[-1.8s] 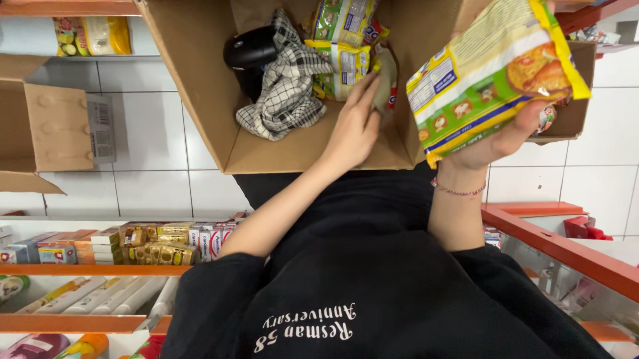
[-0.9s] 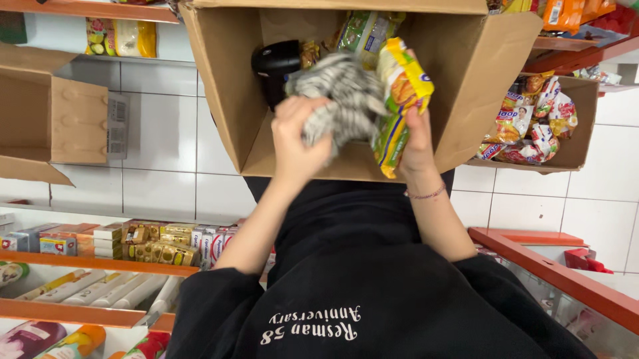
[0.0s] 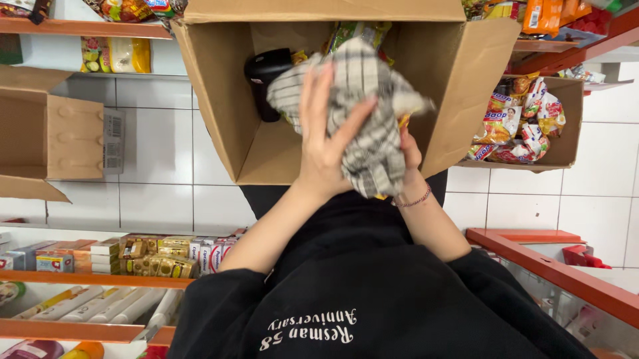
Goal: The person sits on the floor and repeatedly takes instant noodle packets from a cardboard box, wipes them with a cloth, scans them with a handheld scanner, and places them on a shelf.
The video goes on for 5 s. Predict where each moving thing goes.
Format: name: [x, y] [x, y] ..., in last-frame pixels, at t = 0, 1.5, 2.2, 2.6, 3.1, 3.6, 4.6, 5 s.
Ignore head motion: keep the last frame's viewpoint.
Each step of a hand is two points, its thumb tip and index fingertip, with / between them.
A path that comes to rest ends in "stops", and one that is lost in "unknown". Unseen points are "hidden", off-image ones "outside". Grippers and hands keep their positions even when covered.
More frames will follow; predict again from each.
yellow Mie Sedaap noodle packet: [401, 125] [374, 93] [427, 93] [382, 96] [357, 102] [363, 95] [373, 94] [364, 92]
black-and-white checkered cloth: [354, 115] [353, 142] [330, 86] [335, 87] [304, 100] stops
black handheld barcode scanner: [266, 75] [266, 75] [266, 75] [266, 75] [266, 75] [266, 72] [265, 85] [306, 148]
left hand: [382, 157]/[362, 111] [372, 146]/[378, 132] [336, 101]/[332, 59] [338, 66]/[337, 44] [328, 125]/[312, 72] [282, 100]/[241, 66] [270, 98]/[256, 87] [326, 182]/[320, 161]
right hand: [404, 131]/[371, 102] [412, 128]/[367, 111] [487, 111]/[445, 64] [359, 152]/[407, 68] [392, 110]/[413, 60] [384, 102]/[389, 85] [395, 106]/[402, 89] [400, 100]/[393, 92]

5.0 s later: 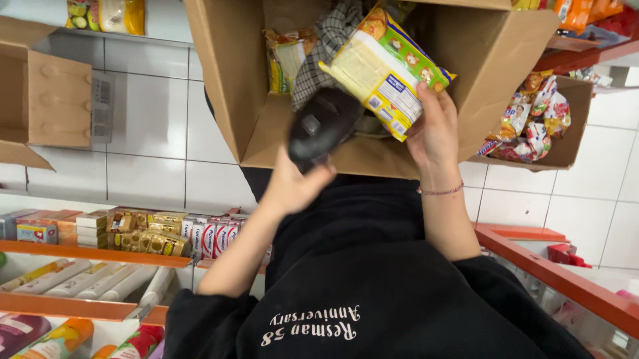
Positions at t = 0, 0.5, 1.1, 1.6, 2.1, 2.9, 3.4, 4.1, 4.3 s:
yellow Mie Sedaap noodle packet: [386, 72] [391, 72] [392, 81] [382, 69] [474, 51] hidden hidden hidden hidden
black handheld barcode scanner: [321, 128] [377, 169] [292, 69] [278, 90] stops
left hand: [338, 166]/[333, 143] [364, 196]/[361, 164] [305, 97]/[282, 83] [389, 141]/[359, 57] [456, 119]/outside unknown
right hand: [425, 85]/[417, 75] [427, 82]/[419, 73] [411, 86]/[412, 72] [389, 130]/[382, 96] [493, 106]/[530, 37] outside unknown

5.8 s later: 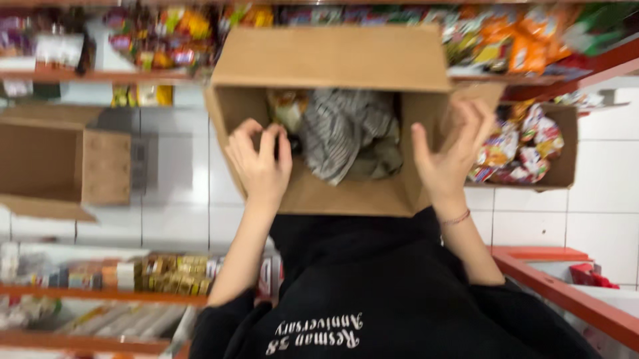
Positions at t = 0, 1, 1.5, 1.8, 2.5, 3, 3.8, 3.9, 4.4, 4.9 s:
yellow Mie Sedaap noodle packet: [288, 106] [288, 106] [278, 127] [277, 125] [372, 167] [497, 201] [475, 201] [469, 199] [418, 206] [421, 171]
olive green cloth: [379, 160] [379, 160] [379, 160] [379, 160] [390, 160] [399, 160] [362, 144] [354, 139] [408, 190] [410, 190]
large open cardboard box: [334, 130] [341, 147] [334, 147] [344, 143] stops
left hand: [281, 134]/[277, 127] [250, 163]/[225, 139] [306, 121]/[305, 112] [313, 143]/[307, 122] [374, 210]/[357, 173] [394, 174]/[387, 157] [369, 140]/[370, 139] [361, 137]/[359, 143] [406, 179]/[398, 175] [418, 224]/[427, 172]
right hand: [418, 123]/[457, 99] [441, 137]/[455, 104] [433, 139]/[450, 106] [421, 154]/[442, 129] [423, 171]/[371, 160] [527, 217]/[512, 160] [508, 205]/[477, 161] [501, 203]/[464, 160] [457, 182]/[424, 154] [448, 194]/[415, 155]

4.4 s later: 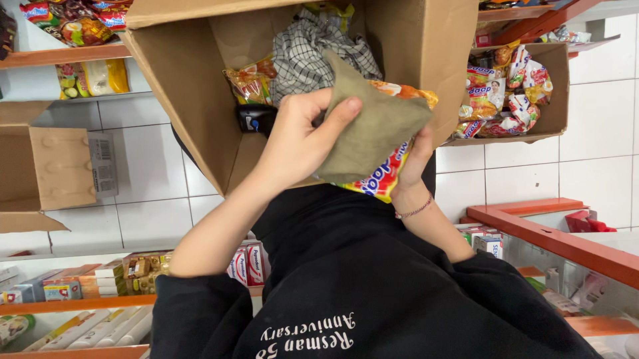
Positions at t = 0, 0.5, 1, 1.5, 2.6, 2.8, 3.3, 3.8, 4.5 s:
yellow Mie Sedaap noodle packet: [391, 150] [388, 109] [390, 90] [392, 79] [399, 86] [384, 95] [394, 117] [486, 67] [427, 72]
black-and-white checkered cloth: [318, 58] [318, 58] [318, 58] [318, 58] [318, 58] [318, 58] [318, 58] [318, 58] [346, 67]
olive green cloth: [371, 125] [373, 123] [381, 116] [373, 146] [350, 153] [317, 110] [364, 80] [377, 115] [362, 142]
left hand: [363, 108]/[358, 109] [387, 160]/[384, 95] [389, 164]/[398, 113] [366, 177]/[390, 147] [353, 182]/[357, 136] [362, 154]/[320, 101] [373, 128]/[364, 70] [376, 133]/[370, 101] [314, 91]/[316, 62]
right hand: [430, 118]/[393, 95] [420, 130]/[382, 97] [426, 138]/[375, 67] [459, 75]/[419, 46] [443, 94]/[407, 62] [426, 109]/[393, 73] [408, 107]/[381, 81] [523, 93]/[507, 48] [453, 87]/[448, 55]

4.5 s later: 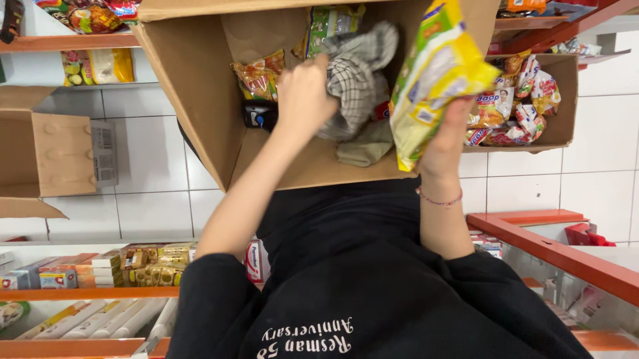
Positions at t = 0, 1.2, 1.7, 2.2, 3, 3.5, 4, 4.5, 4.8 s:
yellow Mie Sedaap noodle packet: [437, 85] [381, 180] [424, 97] [406, 93] [420, 64] [419, 96] [364, 120] [364, 139] [359, 131]
black-and-white checkered cloth: [354, 80] [332, 155] [315, 155] [288, 183] [346, 137] [330, 98] [288, 113] stops
left hand: [320, 96]/[323, 66] [380, 156]/[386, 116] [311, 151]/[304, 106] [370, 184]/[327, 153] [381, 190]/[399, 158] [367, 80]/[326, 36] [341, 126]/[333, 88] [299, 119]/[298, 120] [269, 103]/[275, 110]
right hand: [463, 103]/[460, 68] [408, 123]/[375, 95] [439, 134]/[419, 66] [416, 118]/[393, 85] [427, 112]/[397, 83] [383, 162]/[448, 68] [353, 163]/[401, 84] [404, 139]/[402, 105] [395, 133]/[399, 105]

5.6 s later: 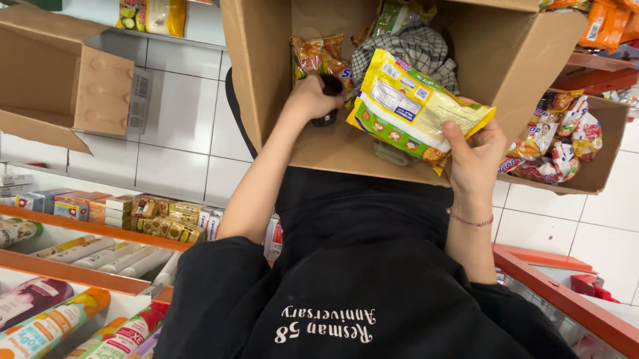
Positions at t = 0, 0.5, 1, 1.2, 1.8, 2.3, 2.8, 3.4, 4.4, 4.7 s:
yellow Mie Sedaap noodle packet: [417, 112] [425, 107] [445, 106] [445, 106] [440, 91] [421, 101] [427, 69] outside hidden hidden
black handheld barcode scanner: [326, 98] [337, 67] [379, 113] [384, 115] [331, 84] [325, 90] [335, 100] [347, 112] stops
left hand: [342, 102]/[317, 80] [335, 149]/[313, 77] [379, 151]/[370, 127] [382, 152]/[372, 129] [335, 120]/[316, 79] [346, 116]/[337, 98] [383, 79]/[391, 46] outside unknown
right hand: [447, 120]/[460, 101] [466, 123]/[472, 101] [464, 123]/[478, 102] [462, 124]/[478, 102] [449, 126]/[482, 102] [428, 154]/[443, 154] [478, 89]/[536, 68] [571, 20]/outside unknown

